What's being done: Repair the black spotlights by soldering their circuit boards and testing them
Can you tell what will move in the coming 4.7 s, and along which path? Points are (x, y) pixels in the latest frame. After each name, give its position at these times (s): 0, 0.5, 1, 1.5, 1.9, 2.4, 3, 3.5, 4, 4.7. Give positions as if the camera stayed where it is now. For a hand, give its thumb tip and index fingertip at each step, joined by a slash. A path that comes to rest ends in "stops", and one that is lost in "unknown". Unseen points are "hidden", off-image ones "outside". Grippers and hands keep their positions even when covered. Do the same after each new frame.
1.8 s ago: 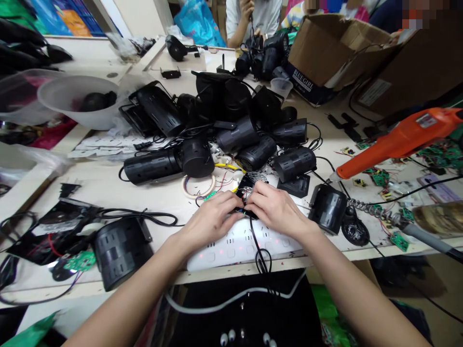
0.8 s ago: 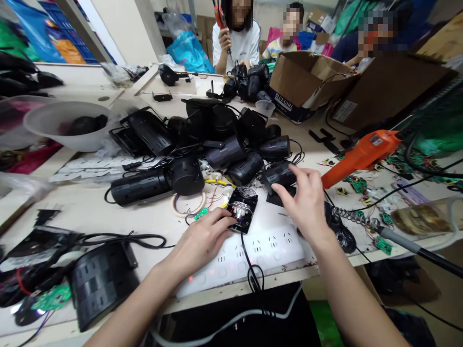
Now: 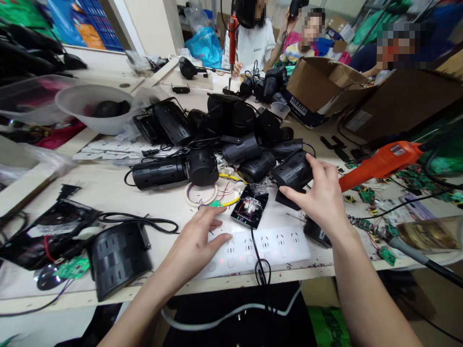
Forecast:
black spotlight casing cover: (292, 172) (277, 191) (254, 199) (275, 192) (273, 195) (278, 196) (290, 185) (298, 181) stops
left hand: (228, 232)/(227, 212) (224, 234)/(223, 215) (225, 234)/(224, 214) (233, 218)/(235, 197) (246, 180)/(247, 181) (248, 174)/(251, 176) (246, 214)/(236, 194) (258, 223)/(244, 190) (257, 220)/(245, 192) (255, 220)/(245, 192)
right hand: (281, 187)/(303, 155) (273, 207)/(288, 175) (253, 220)/(259, 184) (272, 209)/(280, 179) (273, 211)/(279, 180) (279, 214)/(286, 182) (283, 192)/(293, 172) (255, 185)/(257, 187) (255, 187)/(252, 184) (263, 189)/(255, 188)

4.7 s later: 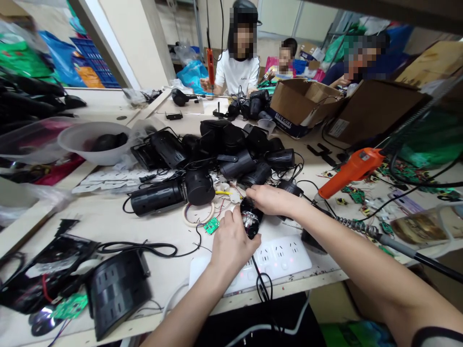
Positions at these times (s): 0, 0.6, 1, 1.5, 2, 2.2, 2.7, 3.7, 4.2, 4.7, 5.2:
black spotlight body with power cord: (250, 218) (250, 218) (248, 219) (242, 231) (241, 233) (241, 234) (242, 234) (246, 223) (246, 224) (254, 223) (253, 223)
black spotlight casing cover: (289, 189) (281, 199) (280, 192) (250, 214) (248, 217) (249, 218) (248, 218) (248, 212) (248, 213) (254, 213) (254, 214)
left hand: (254, 233)/(241, 206) (258, 236)/(236, 203) (226, 233)/(223, 213) (226, 235)/(231, 218) (228, 235)/(237, 220) (228, 234)/(238, 220) (228, 234)/(238, 220) (252, 223)/(235, 227) (251, 221)/(233, 206) (257, 219)/(253, 210) (259, 218)/(251, 205)
right hand: (258, 201)/(251, 201) (269, 217)/(282, 184) (272, 211)/(284, 180) (248, 236)/(254, 200) (245, 240)/(251, 203) (246, 237)/(251, 202) (244, 241)/(250, 203) (247, 234)/(249, 204) (252, 229)/(255, 205) (279, 231)/(275, 236) (298, 275)/(298, 287)

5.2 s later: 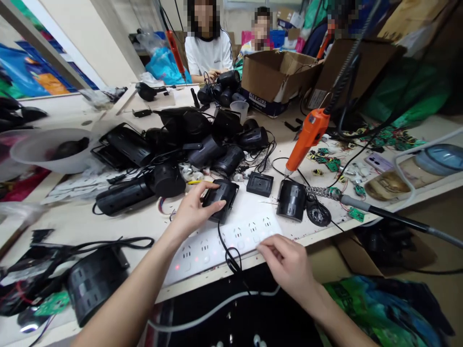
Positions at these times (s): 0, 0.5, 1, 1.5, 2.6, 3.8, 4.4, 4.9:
black spotlight body with power cord: (219, 205) (221, 206) (222, 207) (219, 206) (219, 203) hidden (330, 289) (321, 283)
black spotlight casing cover: (221, 197) (222, 196) (222, 197) (221, 197) (221, 195) hidden (332, 285) (322, 278)
left hand: (224, 200)/(219, 188) (225, 201)/(208, 178) (227, 201)/(212, 183) (228, 203)/(217, 182) (226, 201)/(215, 180) unknown
right hand: (263, 245)/(263, 255) (243, 292)/(240, 290) (283, 279)/(284, 287) (255, 228)/(246, 225) (243, 233)/(238, 243) (282, 271)/(278, 252) (301, 280)/(300, 284) (297, 297)/(295, 299)

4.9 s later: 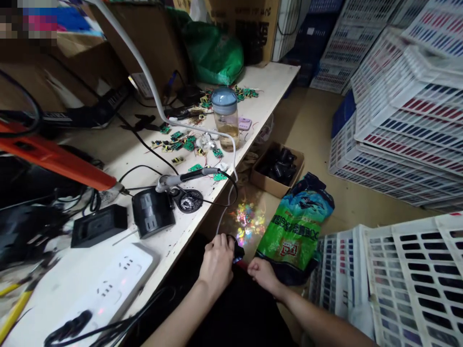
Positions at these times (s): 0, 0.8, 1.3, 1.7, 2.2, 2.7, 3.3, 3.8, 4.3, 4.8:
black spotlight body with power cord: (234, 251) (211, 247) (211, 248) (219, 279) outside (1, 340) outside outside outside outside
black spotlight casing cover: (234, 246) (209, 243) (209, 243) (217, 270) outside outside outside outside outside outside
orange electric screwdriver: (51, 161) (51, 161) (51, 161) (51, 161) (51, 161) (51, 161) (51, 161) outside outside hidden
left hand: (221, 264)/(229, 243) (199, 258)/(208, 247) (198, 260)/(207, 247) (204, 305)/(204, 255) outside outside outside outside outside outside
right hand: (244, 268)/(245, 268) (234, 271)/(236, 269) (235, 272)/(237, 270) (240, 270)/(241, 276) outside outside (24, 278)/(19, 288) outside outside unknown

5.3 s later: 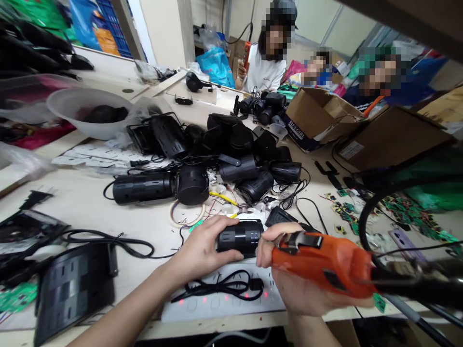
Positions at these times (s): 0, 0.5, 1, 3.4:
black spotlight body with power cord: (239, 244) (240, 241) (241, 241) (225, 246)
black spotlight casing cover: (239, 236) (240, 234) (241, 235) (226, 238)
orange electric screwdriver: (322, 260) (318, 252) (301, 209) (274, 249)
left hand: (242, 253)/(240, 224) (242, 255)/(238, 224) (239, 254)/(237, 223) (234, 262)/(236, 238)
right hand: (361, 285)/(265, 241) (321, 254)/(259, 236) (345, 227)/(261, 202) (337, 288)/(234, 247)

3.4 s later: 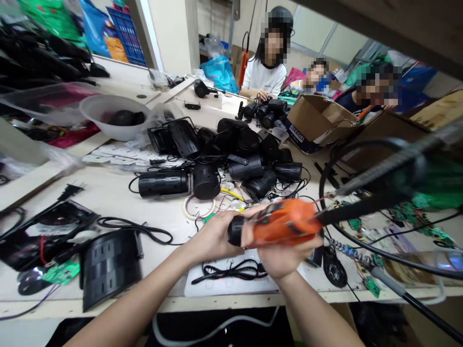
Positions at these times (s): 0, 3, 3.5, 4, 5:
orange electric screwdriver: (282, 224) (335, 205) stops
open black spotlight half with green circuit board: hidden (40, 243) (35, 234) (33, 179) (259, 225)
left hand: (244, 247)/(245, 227) (24, 266)/outside (47, 256)/(19, 222) (11, 226)/outside (121, 209)/(118, 201)

